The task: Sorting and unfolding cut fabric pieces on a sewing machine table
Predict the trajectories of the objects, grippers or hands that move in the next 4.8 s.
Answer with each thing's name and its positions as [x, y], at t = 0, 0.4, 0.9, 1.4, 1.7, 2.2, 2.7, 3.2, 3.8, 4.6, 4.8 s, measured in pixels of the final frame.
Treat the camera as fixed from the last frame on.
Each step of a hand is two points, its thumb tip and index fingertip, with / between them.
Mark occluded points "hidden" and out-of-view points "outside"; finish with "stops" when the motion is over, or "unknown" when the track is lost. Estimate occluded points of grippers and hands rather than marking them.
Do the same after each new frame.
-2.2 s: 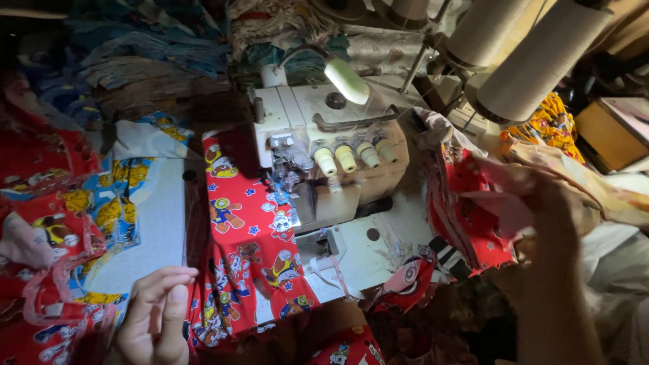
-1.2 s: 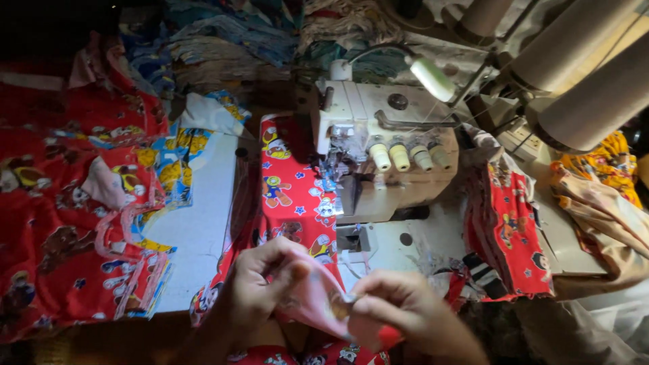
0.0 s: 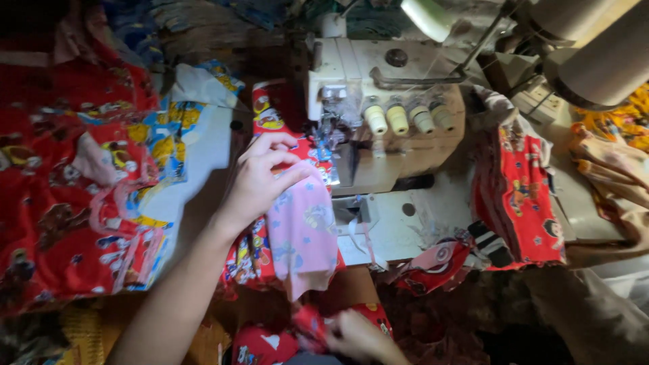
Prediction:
red cartoon-print shirt with pink reverse: [264, 213] [264, 213] [264, 213] [267, 217] [266, 211] [264, 212] [264, 232] [256, 202] [263, 203] [320, 230] [332, 296]
red and pink cut sleeve piece: [304, 233] [303, 231] [299, 238] [304, 230] [316, 215] [299, 190] [291, 163] [304, 170] [281, 140] hidden hidden
red and pink cut sleeve piece: [310, 324] [518, 252] [523, 222] stops
left hand: [305, 170]/[300, 166] [309, 176]/[315, 171] [317, 175]/[320, 170] [310, 167]/[300, 134] [305, 140]/[293, 136] [231, 242]/[218, 225] [265, 209]/[286, 187] [322, 233]/[326, 221] [316, 188]/[318, 170] [277, 270]/[285, 248] [192, 234]/[192, 208]
right hand: [327, 338]/[335, 344] [544, 249]/[525, 231] [320, 227]/[325, 227] [328, 238]/[333, 240] [336, 221]/[340, 224] [320, 231]/[322, 243] [326, 212]/[329, 215] [323, 226]/[321, 222] [297, 223]/[309, 238] [393, 214]/[395, 197] [453, 242]/[459, 219]

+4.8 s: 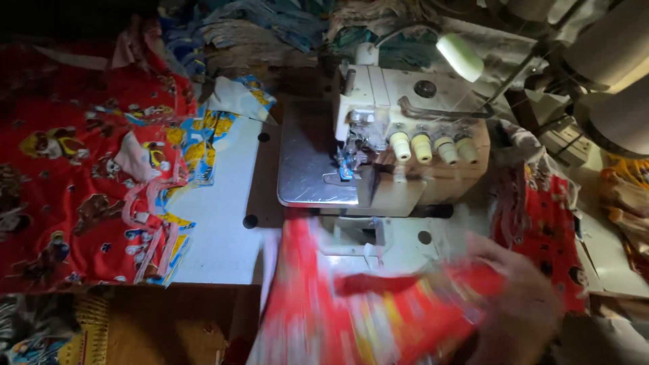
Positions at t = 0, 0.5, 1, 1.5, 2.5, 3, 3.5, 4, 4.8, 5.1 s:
red cartoon-print shirt with pink reverse: [350, 309] [300, 265] [303, 249] [371, 262] [346, 297] [302, 299] [287, 285] [289, 248] [319, 232] [312, 224]
left hand: [217, 232]/[221, 208] [252, 250]/[258, 246] [263, 236]/[265, 230] [232, 242]/[223, 214] [226, 193]/[225, 183] [241, 264]/[286, 273] [220, 229]/[224, 241] [252, 192]/[257, 172] [325, 209]/[324, 171] [281, 156]/[277, 139]
right hand: [472, 272]/[480, 250] [377, 249]/[377, 248] [352, 258]/[345, 254] [593, 183]/[616, 193] [440, 196]/[491, 171] [327, 287]/[319, 281] [340, 247]/[353, 255] [342, 224]/[347, 224] [356, 235]/[359, 240] [353, 220]/[353, 222]

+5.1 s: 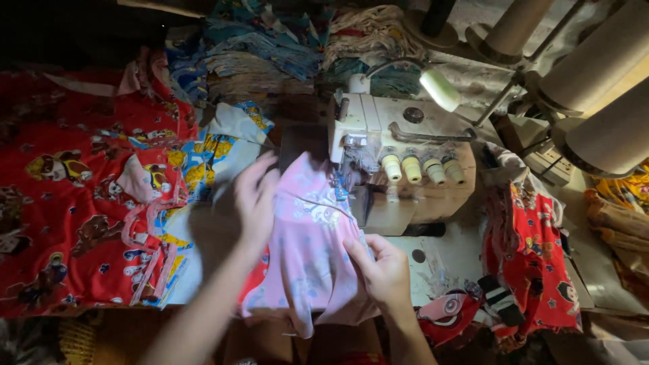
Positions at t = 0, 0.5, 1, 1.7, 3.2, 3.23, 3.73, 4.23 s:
red cartoon-print shirt with pink reverse: [309, 248] [288, 262] [301, 242] [295, 240] [294, 187] stops
left hand: [279, 184]/[275, 168] [254, 247]/[260, 227] [270, 245]/[258, 207] [264, 271]/[249, 215] [309, 205]/[316, 211] [303, 201]/[309, 206] [320, 202]/[324, 206] [325, 219]/[334, 213]
right hand: [349, 243]/[349, 246] [342, 272]/[342, 271] [353, 263]/[356, 270] [334, 307]/[332, 315] [366, 217]/[359, 219] [366, 217]/[359, 218] [385, 216]/[369, 206] [347, 246]/[349, 242]

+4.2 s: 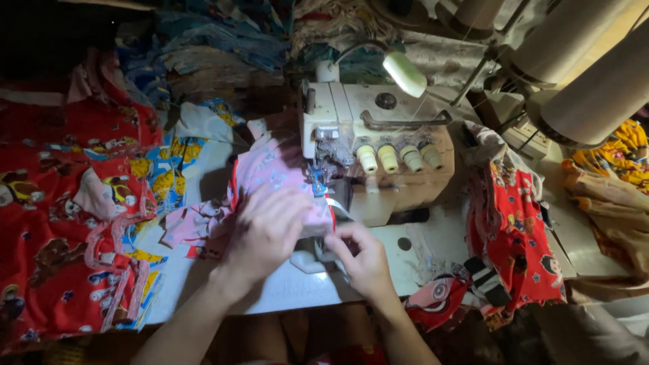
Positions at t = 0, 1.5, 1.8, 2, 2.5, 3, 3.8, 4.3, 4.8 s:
red cartoon-print shirt with pink reverse: [272, 188] [345, 294] [304, 352] [281, 329] outside outside [286, 315] [282, 307] [280, 297]
left hand: [303, 218]/[312, 211] [296, 249]/[316, 238] outside [139, 348]/[145, 350] [227, 362]/outside [251, 358]/[258, 361] [241, 264]/[255, 259] [258, 258]/[268, 248] [238, 253]/[236, 199]
right hand: [330, 243]/[332, 239] [438, 313]/[422, 316] [424, 262]/[412, 264] [385, 256]/[377, 255] outside/[323, 347] [283, 353]/[299, 356] [306, 286]/[298, 272] [304, 287]/[314, 290] [306, 284]/[310, 287]

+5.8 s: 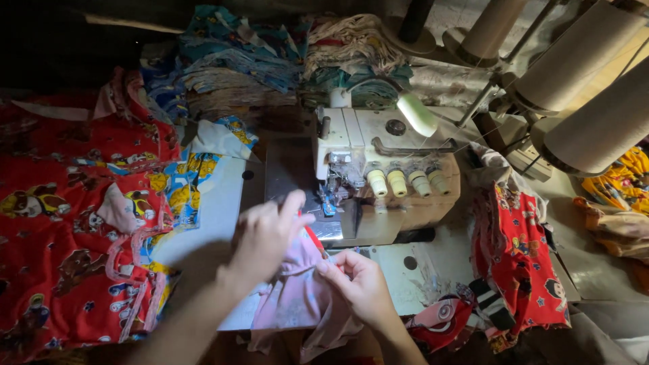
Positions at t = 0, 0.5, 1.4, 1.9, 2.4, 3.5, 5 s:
red cartoon-print shirt with pink reverse: [302, 289] [319, 271] [319, 288] [319, 298] [307, 285] [316, 274] [283, 261]
left hand: [311, 219]/[301, 203] [360, 271]/[342, 222] [320, 231]/[320, 227] [319, 250]/[314, 254] [315, 224]/[320, 226] [324, 229]/[313, 183] [254, 289]/[238, 252]
right hand: [320, 267]/[327, 274] [343, 287]/[336, 279] [339, 278]/[341, 280] [342, 279]/[343, 281] [332, 279]/[344, 292] [344, 273]/[346, 284] [343, 265]/[344, 274]

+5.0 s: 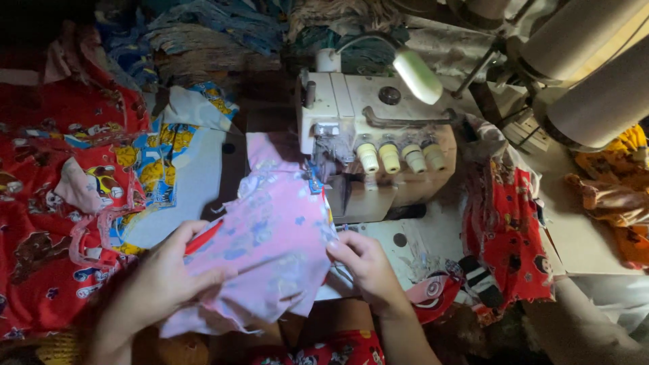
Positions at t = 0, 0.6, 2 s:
red cartoon-print shirt with pink reverse: [266, 243] [271, 225] [266, 181]
left hand: [233, 273]/[216, 233] [225, 263]/[226, 240] [266, 167]/[244, 149]
right hand: [330, 246]/[330, 255] [318, 281]/[322, 279] [321, 208]/[317, 239]

